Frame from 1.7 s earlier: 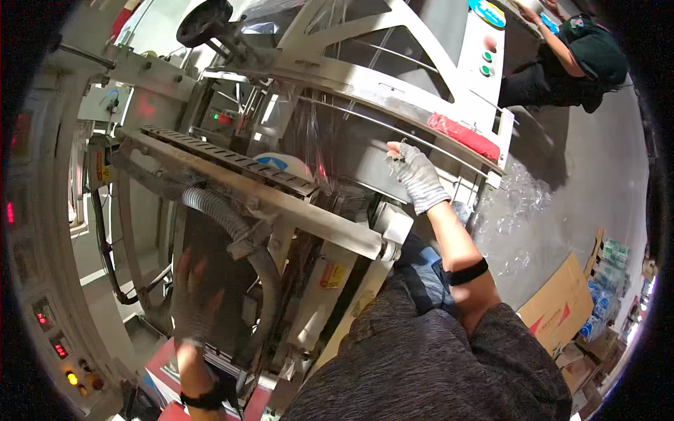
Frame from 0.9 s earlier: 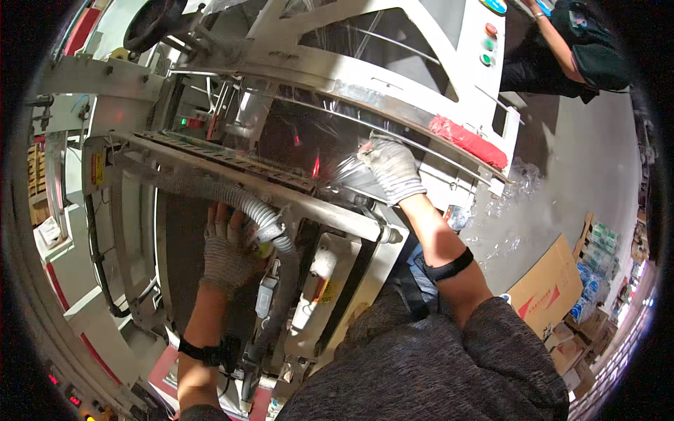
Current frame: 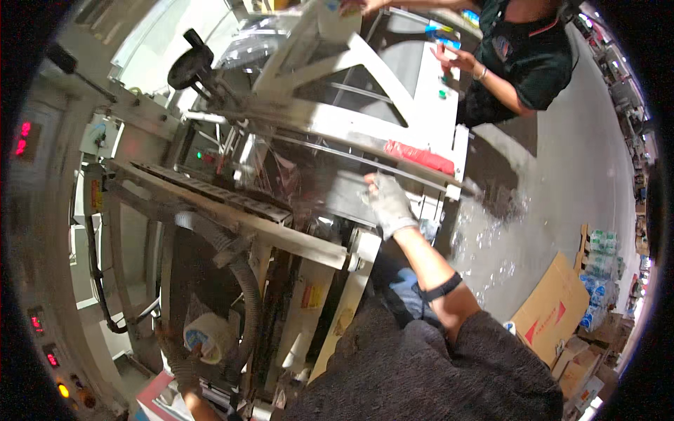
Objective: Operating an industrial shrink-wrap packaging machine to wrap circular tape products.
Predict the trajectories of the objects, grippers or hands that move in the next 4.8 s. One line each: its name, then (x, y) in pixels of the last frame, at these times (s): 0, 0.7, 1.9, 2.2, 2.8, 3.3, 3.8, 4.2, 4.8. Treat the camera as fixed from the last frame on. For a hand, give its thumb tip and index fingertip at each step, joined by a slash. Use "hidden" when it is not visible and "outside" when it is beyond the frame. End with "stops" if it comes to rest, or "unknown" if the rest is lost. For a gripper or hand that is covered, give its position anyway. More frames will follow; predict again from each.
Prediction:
tape roll with blue and yellow label: (339, 17) (339, 17) (339, 17) (339, 17) (339, 17) (247, 249) (239, 259) (213, 324) hidden
clear plastic shrink film: (321, 179) (324, 188) (324, 187) (322, 184) (304, 181) (315, 187) (319, 192) (318, 185) (319, 186)
left hand: (195, 345)/(161, 321) (209, 347)/(183, 321) (204, 337)/(183, 306) (203, 331)/(185, 296) (224, 302)/(200, 260) (264, 273)/(244, 220) (249, 284)/(239, 246) (210, 344)/(181, 319) (213, 355)/(181, 332)
right hand: (367, 190)/(369, 181) (381, 211)/(385, 201) (377, 205)/(376, 205) (373, 202)/(371, 198) (349, 191)/(354, 175) (342, 193)/(345, 190) (349, 193)/(354, 192) (357, 193)/(359, 181) (369, 214)/(372, 203)

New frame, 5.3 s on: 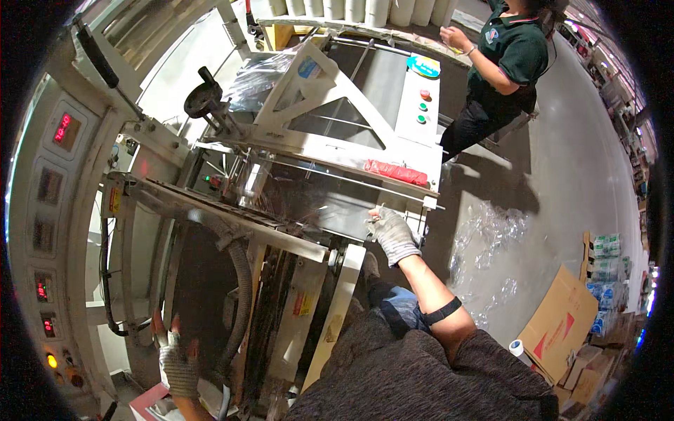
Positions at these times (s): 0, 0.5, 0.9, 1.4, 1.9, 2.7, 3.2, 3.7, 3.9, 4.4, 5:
tape roll with blue and yellow label: (315, 74) (315, 74) (315, 74) (315, 74) (315, 74) (246, 218) (251, 235) (211, 330) (211, 345) (211, 345) hidden
left hand: (188, 348)/(175, 321) (188, 345)/(179, 319) (189, 341)/(173, 319) (193, 340)/(181, 314) (202, 334)/(186, 298) (260, 285)/(247, 243) (259, 278)/(252, 236) (201, 345)/(188, 321) (185, 347)/(163, 329) (199, 355)/(168, 328) (198, 346)/(175, 317)
right hand: (366, 224)/(371, 217) (365, 224)/(368, 219) (364, 222)/(367, 219) (359, 223)/(364, 218) (352, 219)/(358, 215) (332, 210)/(333, 203) (338, 207)/(342, 206) (342, 200)/(343, 197) (364, 215)/(363, 211) (364, 233)/(366, 232) (364, 228)/(368, 226)

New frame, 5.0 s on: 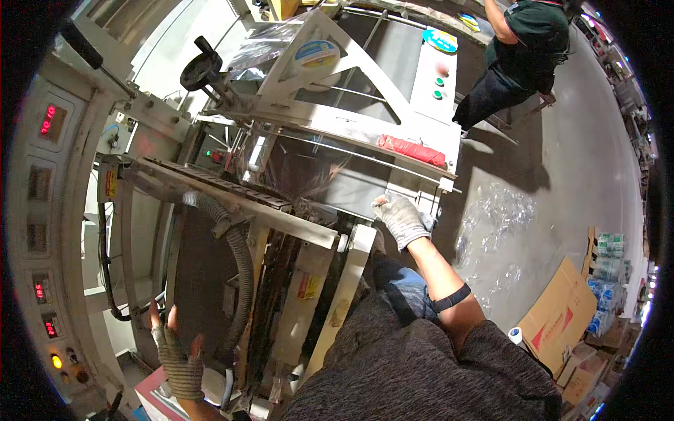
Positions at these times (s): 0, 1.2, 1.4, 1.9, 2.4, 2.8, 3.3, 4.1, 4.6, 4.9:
tape roll with blue and yellow label: (317, 63) (317, 63) (317, 63) (317, 63) (245, 235) (251, 236) (213, 303) (196, 404) stops
clear plastic shrink film: (321, 177) (321, 182) (318, 180) (305, 175) (311, 185) (320, 186) (316, 175) stops
left hand: (198, 338)/(173, 308) (186, 321)/(169, 288) (183, 311)/(164, 276) (199, 286)/(187, 242) (256, 267)/(245, 225) (259, 261)/(245, 221) (205, 334)/(192, 297) (271, 360)/(261, 339) (308, 358)/(292, 330) (303, 357)/(289, 325)
right hand: (374, 207)/(377, 205) (368, 201)/(371, 199) (365, 196)/(367, 195) (343, 183)/(349, 176) (344, 184)/(344, 182) (348, 186)/(352, 186) (347, 182)/(353, 176) (364, 233)/(371, 229) (379, 222)/(377, 223) (385, 205)/(386, 211)

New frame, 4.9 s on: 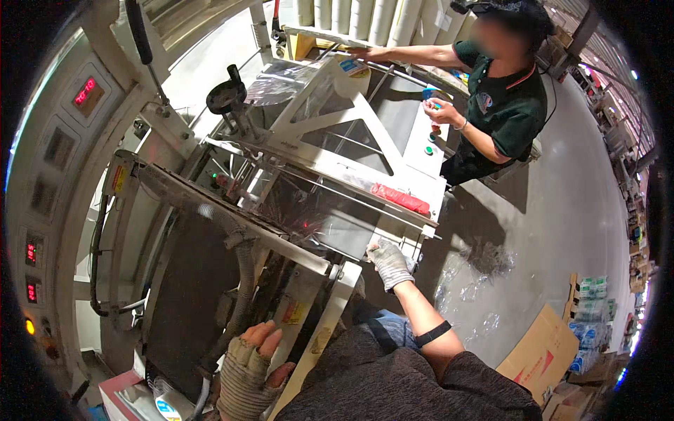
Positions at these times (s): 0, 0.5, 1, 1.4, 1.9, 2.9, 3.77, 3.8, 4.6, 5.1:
tape roll with blue and yellow label: (352, 76) (352, 76) (352, 76) (352, 76) (352, 76) (243, 225) (241, 262) (236, 267) (187, 368) (169, 417)
left hand: (288, 369)/(280, 336) (273, 361)/(262, 329) (239, 352)/(226, 323) (183, 346)/(175, 314) (165, 312)/(163, 283) (223, 293)/(211, 252) (239, 288)/(235, 256) (235, 291)/(231, 261) (207, 367)/(186, 340) (279, 362)/(268, 332)
right hand: (371, 248)/(370, 254) (373, 241)/(373, 243) (378, 241)/(374, 242) (372, 241)/(372, 241) (367, 238)/(367, 239) (340, 221)/(345, 217) (344, 229)/(349, 228) (344, 230)/(348, 229) (355, 267)/(359, 266) (357, 267)/(359, 264)

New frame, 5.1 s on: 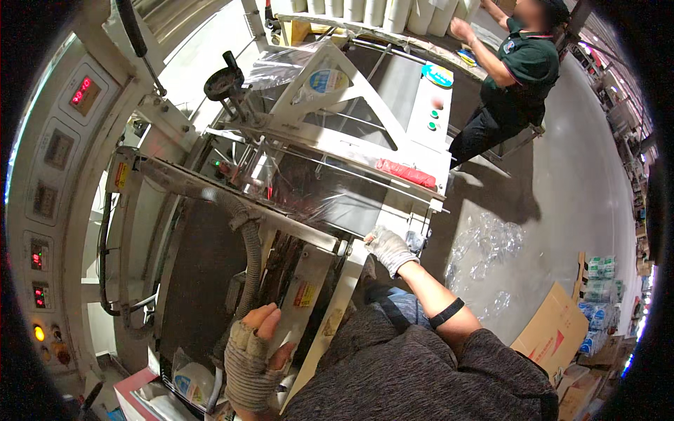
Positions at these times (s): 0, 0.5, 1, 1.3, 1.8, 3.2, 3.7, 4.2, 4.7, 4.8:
tape roll with blue and yellow label: (327, 86) (327, 86) (327, 86) (327, 86) (327, 86) (247, 201) (213, 310) (200, 343) (192, 372) (189, 383)
left hand: (289, 344)/(276, 312) (111, 320)/(99, 311) unknown
right hand: (366, 245)/(367, 242) (378, 237)/(372, 236) (366, 245)/(365, 242) (374, 248)/(376, 247) (373, 222)/(376, 223) (342, 207)/(343, 208) (342, 202)/(349, 197) (384, 232)/(387, 227) (381, 228)/(386, 222) (381, 227)/(386, 223)

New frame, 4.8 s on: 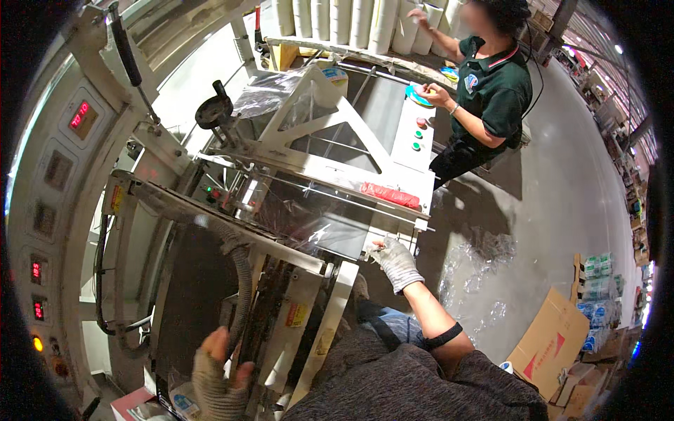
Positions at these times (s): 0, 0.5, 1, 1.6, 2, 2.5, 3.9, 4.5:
tape roll with blue and yellow label: (330, 83) (330, 83) (330, 83) (330, 83) (330, 83) (330, 83) (209, 312) (163, 409)
left hand: (251, 365)/(223, 337) (312, 368)/(303, 333) (307, 363)/(300, 329) (202, 341)/(195, 311) (176, 311)/(173, 290) (194, 303)/(186, 281) (202, 350)/(192, 312) (214, 369)/(191, 342)
right hand: (369, 250)/(374, 245) (371, 252)/(375, 247) (370, 250)/(373, 247) (366, 243)/(368, 242) (357, 235)/(360, 231) (343, 228)/(345, 221) (328, 227)/(335, 224) (356, 276)/(362, 268)

